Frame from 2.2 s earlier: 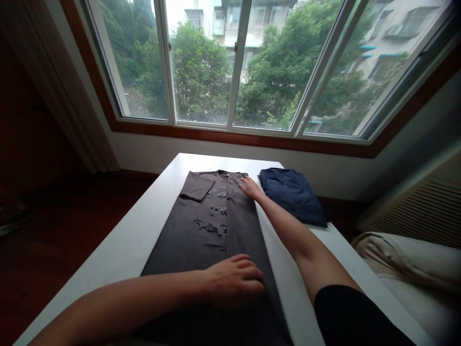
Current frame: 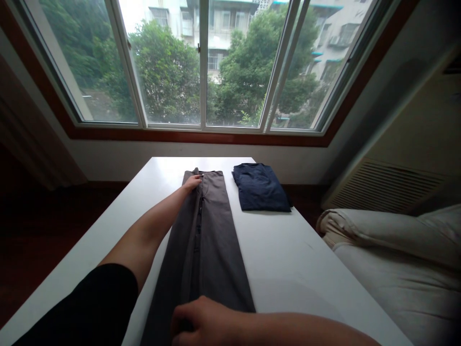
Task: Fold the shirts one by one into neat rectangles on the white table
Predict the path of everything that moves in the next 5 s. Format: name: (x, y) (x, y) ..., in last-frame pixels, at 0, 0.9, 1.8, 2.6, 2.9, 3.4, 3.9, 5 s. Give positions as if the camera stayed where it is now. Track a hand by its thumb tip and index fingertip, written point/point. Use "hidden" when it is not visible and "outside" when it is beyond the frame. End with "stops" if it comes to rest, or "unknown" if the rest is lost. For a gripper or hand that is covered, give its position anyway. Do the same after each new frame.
dark gray T-shirt: (202, 235) (202, 237) (202, 237) (203, 237) (202, 237) (202, 237) (200, 240) (198, 245)
right hand: outside/(171, 345) outside (187, 334)/(195, 324) (204, 302)/(203, 291) (217, 312)/(206, 280) (228, 344)/(213, 295) outside outside/(236, 341)

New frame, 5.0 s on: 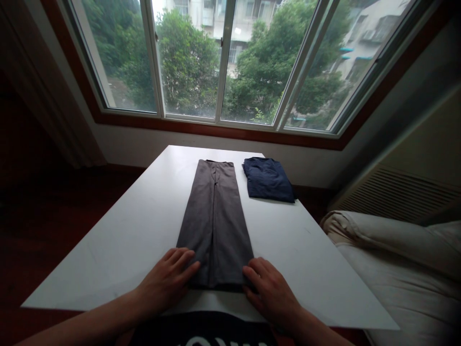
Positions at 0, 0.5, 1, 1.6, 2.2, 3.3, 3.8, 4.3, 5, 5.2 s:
left hand: (181, 280)/(200, 267) (202, 277)/(205, 276) (170, 261)/(191, 262) (177, 262)/(198, 256) (183, 276)/(209, 277) (186, 178)/(197, 194) (192, 181)/(193, 183) (194, 180)/(192, 180) (211, 189)/(210, 182) (211, 188)/(210, 182)
right hand: (250, 285)/(243, 277) (230, 277)/(236, 279) (265, 270)/(254, 270) (255, 271)/(239, 255) (256, 287)/(243, 280) (250, 179)/(242, 189) (229, 184)/(230, 184) (232, 183)/(233, 184) (215, 189)/(217, 183) (215, 188)/(218, 182)

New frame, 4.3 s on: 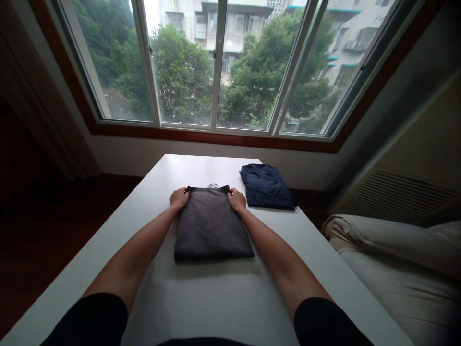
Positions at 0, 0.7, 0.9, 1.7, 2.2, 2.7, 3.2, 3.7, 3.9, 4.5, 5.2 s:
dark gray T-shirt: (212, 223) (213, 225) (213, 225) (211, 224) (214, 209) stops
left hand: (191, 192)/(189, 192) (208, 200)/(207, 193) (208, 199)/(207, 192) (190, 207)/(193, 204) (192, 195)/(195, 195) (190, 211)/(189, 206) (192, 223)/(196, 218) (190, 232)/(194, 230) (189, 230)/(192, 232) (202, 218)/(201, 218) (212, 238)/(212, 216)
right hand: (229, 193)/(231, 194) (212, 201)/(214, 194) (212, 199)/(216, 192) (232, 206)/(232, 203) (234, 196)/(232, 195) (220, 209)/(219, 204) (209, 222)/(206, 214) (203, 231)/(200, 218) (203, 231)/(200, 218) (212, 216)/(210, 207) (219, 233)/(224, 214)

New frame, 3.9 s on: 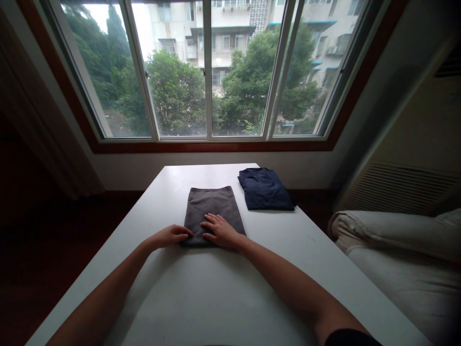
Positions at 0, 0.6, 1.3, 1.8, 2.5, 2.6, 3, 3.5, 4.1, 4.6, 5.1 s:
dark gray T-shirt: (213, 214) (212, 216) (212, 216) (212, 216) (212, 216) (212, 216) (212, 216) (212, 210) (220, 233) (251, 174) (267, 185)
left hand: (190, 236)/(192, 238) (201, 223)/(201, 224) (213, 243)/(212, 221) (210, 218)/(211, 208) (207, 220)/(208, 211) (205, 237)/(211, 222) (183, 245)/(200, 233) (191, 227)/(194, 226) (174, 191)/(171, 188) (228, 127)/(225, 130) (255, 200)/(257, 198)
right hand: (204, 237)/(200, 225) (212, 221)/(209, 213) (219, 238)/(223, 219) (217, 215)/(216, 207) (222, 219)/(221, 212) (222, 237)/(220, 229) (241, 246)/(230, 240) (241, 236)/(233, 234) (286, 209)/(279, 204) (285, 127)/(286, 131) (302, 202)/(300, 202)

